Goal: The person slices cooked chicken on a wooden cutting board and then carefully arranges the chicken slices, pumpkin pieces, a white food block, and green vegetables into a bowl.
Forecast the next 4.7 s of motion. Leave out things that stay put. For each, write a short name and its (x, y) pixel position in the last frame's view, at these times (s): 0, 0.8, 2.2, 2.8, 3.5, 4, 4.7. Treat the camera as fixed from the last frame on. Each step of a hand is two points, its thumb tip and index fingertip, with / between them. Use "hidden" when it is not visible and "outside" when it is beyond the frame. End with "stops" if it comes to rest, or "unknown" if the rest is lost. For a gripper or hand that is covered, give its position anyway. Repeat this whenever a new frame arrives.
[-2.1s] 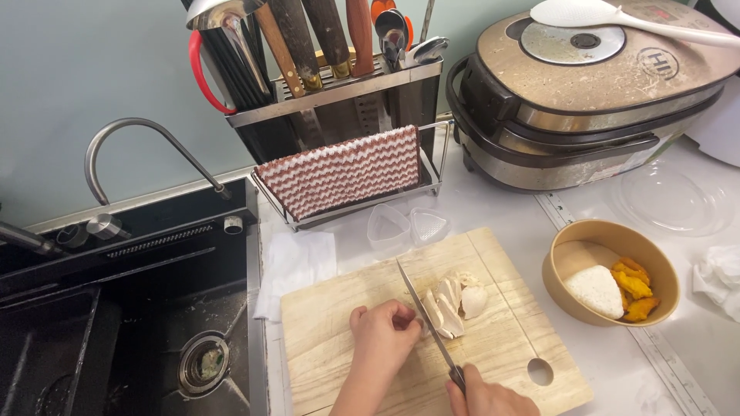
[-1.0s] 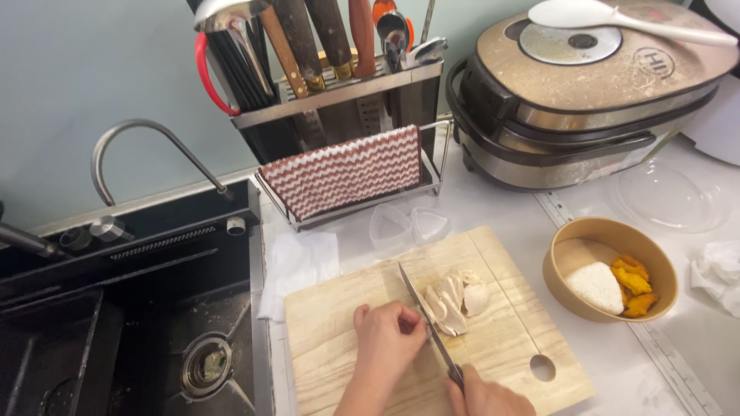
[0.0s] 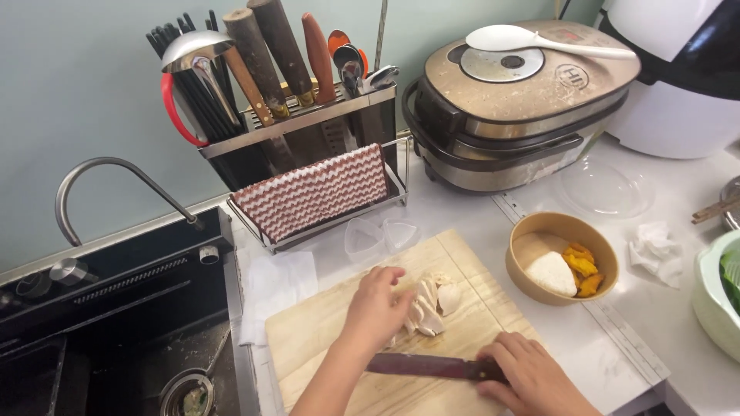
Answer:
kitchen knife with dark handle: (434, 366) (450, 333) stops
handful of chicken slices: (446, 296) (445, 292) (549, 221) (546, 237) (552, 233) (549, 235) (545, 236)
broad cooked chicken slice: (429, 310) (442, 293) hidden (429, 302) stops
left hand: (412, 291)/(404, 274) (428, 289)/(426, 275) (488, 252)/(482, 234) (550, 238)/(530, 218) (549, 235)/(530, 219) (409, 254)/(405, 259) (431, 313)/(422, 289)
right hand: (476, 388)/(480, 364) (458, 297)/(423, 259) (560, 225)/(539, 218) (563, 235)/(538, 230) (569, 228)/(553, 227) (509, 237)/(502, 241) (439, 294)/(417, 283)

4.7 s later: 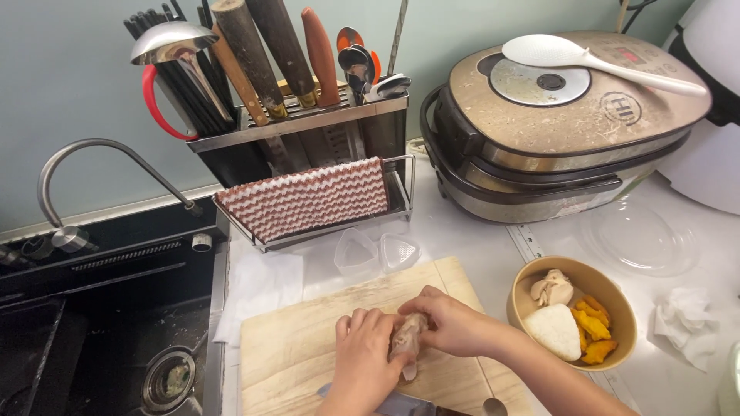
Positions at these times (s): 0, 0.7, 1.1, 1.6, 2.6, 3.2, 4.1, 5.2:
broad cooked chicken slice: (408, 339) (414, 334) (463, 286) (644, 268) (577, 293) stops
cooked chicken slice: (381, 341) (381, 341) (381, 341) (381, 341) (381, 341) (381, 341) (377, 339) (591, 278)
small cooked chicken slice: hidden hidden hidden (409, 351) (409, 351) (409, 351) (407, 358) (633, 279)
left hand: (408, 353)/(404, 325) (403, 360)/(405, 338) (418, 321)/(413, 329) (581, 295)/(575, 282) (566, 284)/(558, 291) (577, 285)/(576, 291) (383, 349)/(366, 335) (591, 281)/(594, 272)
right hand: (421, 335)/(400, 316) (424, 334)/(409, 314) (475, 287)/(459, 265) (667, 269)/(654, 245) (604, 284)/(578, 267) (603, 283)/(599, 275) (415, 365)/(406, 342) (649, 281)/(654, 274)

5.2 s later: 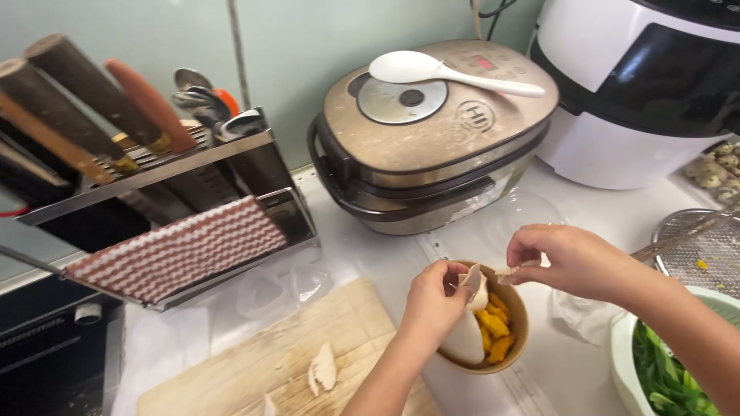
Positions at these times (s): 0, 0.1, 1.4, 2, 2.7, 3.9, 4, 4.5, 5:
cooked chicken slice: (469, 282) (468, 282) (460, 287) (461, 289) (480, 288) (481, 285) (479, 285) (460, 288) (455, 290)
small cooked chicken slice: (509, 275) (511, 278) (476, 288) (472, 285) hidden (492, 286) (494, 286) (474, 286) hidden
left hand: (466, 287)/(468, 277) (461, 286)/(466, 274) (441, 297)/(452, 285) (445, 300)/(454, 293) (477, 297)/(469, 283) (471, 290)/(475, 292) (478, 292)/(486, 290) (432, 277)/(443, 256) (444, 286)/(448, 282)
right hand: (512, 279)/(516, 270) (515, 282)/(522, 274) (485, 276)/(476, 276) (480, 285)/(481, 270) (501, 304)/(509, 310) (515, 310)/(510, 303) (516, 312)/(513, 310) (487, 286)/(495, 284) (466, 296)/(469, 289)

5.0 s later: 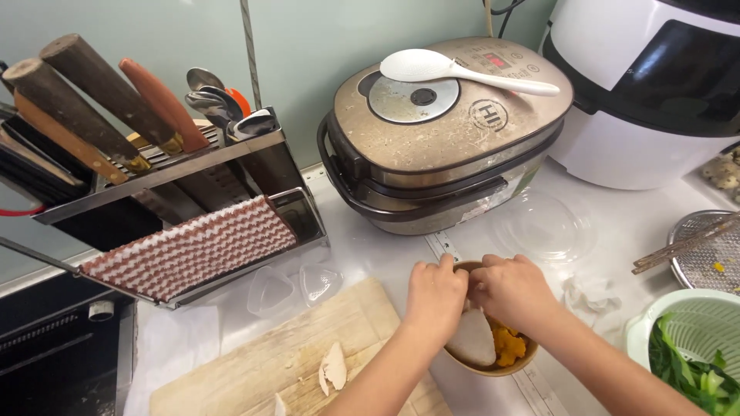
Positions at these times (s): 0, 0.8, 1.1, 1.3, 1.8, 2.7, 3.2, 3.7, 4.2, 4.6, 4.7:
cooked chicken slice: (466, 292) (459, 296) (469, 291) (478, 292) (483, 285) (480, 284) (472, 287) stops
handful of leafy greens: hidden hidden hidden hidden hidden (701, 386) outside (447, 294) (446, 303) (452, 299) (456, 297)
left hand: (454, 288)/(459, 284) (444, 295)/(444, 293) (458, 286)/(455, 285) (469, 286)/(465, 288) (480, 275)/(476, 273) (476, 287)/(471, 280) (443, 273)/(440, 269) (417, 292)/(433, 278) (433, 296)/(435, 291) (445, 301)/(440, 289) (457, 299)/(449, 288)
right hand: (477, 298)/(479, 291) (461, 292)/(463, 288) (482, 283)/(480, 277) (484, 278)/(483, 274) (499, 280)/(497, 276) (697, 402)/(701, 365) outside (454, 296)/(454, 275) (439, 290)/(451, 295) (568, 273)/(565, 255) (639, 281)/(636, 269)

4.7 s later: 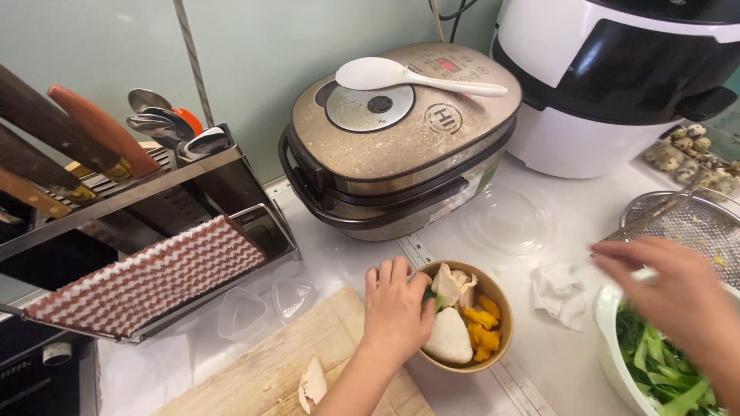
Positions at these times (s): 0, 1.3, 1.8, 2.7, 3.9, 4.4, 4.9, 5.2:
handful of leafy greens: hidden (698, 291) (433, 296) (425, 305) hidden (424, 297) stops
single green vegetable stalk: hidden hidden hidden hidden (560, 263) (574, 281) (581, 247) (480, 252)
handful of leafy greens: hidden hidden hidden hidden hidden (646, 355) (722, 344) (634, 326)
left hand: (431, 299)/(422, 289) (405, 294)/(405, 287) (409, 287)/(412, 276) (412, 292)/(414, 283) (452, 289)/(444, 276) (548, 263)/(570, 255) (562, 232)/(575, 236) (465, 268)/(465, 249)
right hand: (596, 263)/(593, 253) (667, 282)/(650, 264) (425, 301)/(432, 284) (442, 298)/(430, 267) (680, 314)/(682, 305) (643, 378)/(645, 334) (736, 354)/(718, 336) unknown

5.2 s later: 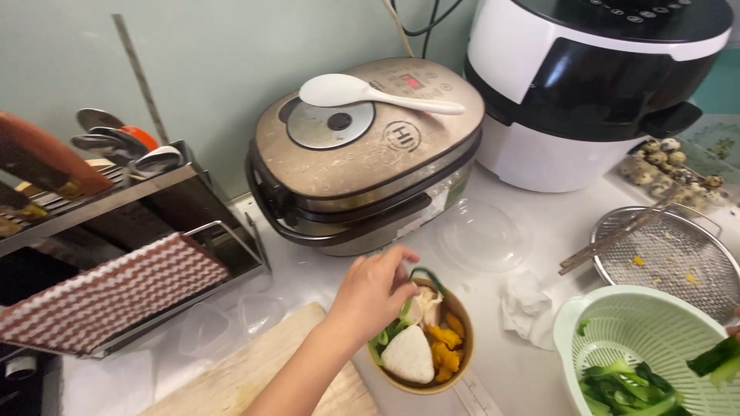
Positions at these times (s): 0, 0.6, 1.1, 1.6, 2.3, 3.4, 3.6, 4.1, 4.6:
handful of leafy greens: (595, 349) (390, 308) (382, 319) (387, 325) (382, 315) (382, 318) (380, 324) (392, 306) (403, 302)
clump of leafy greens: (628, 391) (628, 391) (628, 391) (628, 391) (628, 391) (628, 391) (628, 391) (628, 391) (632, 411)
left hand: (419, 289)/(420, 269) (344, 311)/(358, 299) (372, 342)/(368, 332) (361, 328)/(364, 323) (377, 347)/(372, 335) (370, 340)/(364, 324) (378, 347)/(364, 346) (389, 320)/(389, 307) (410, 306)/(397, 295)

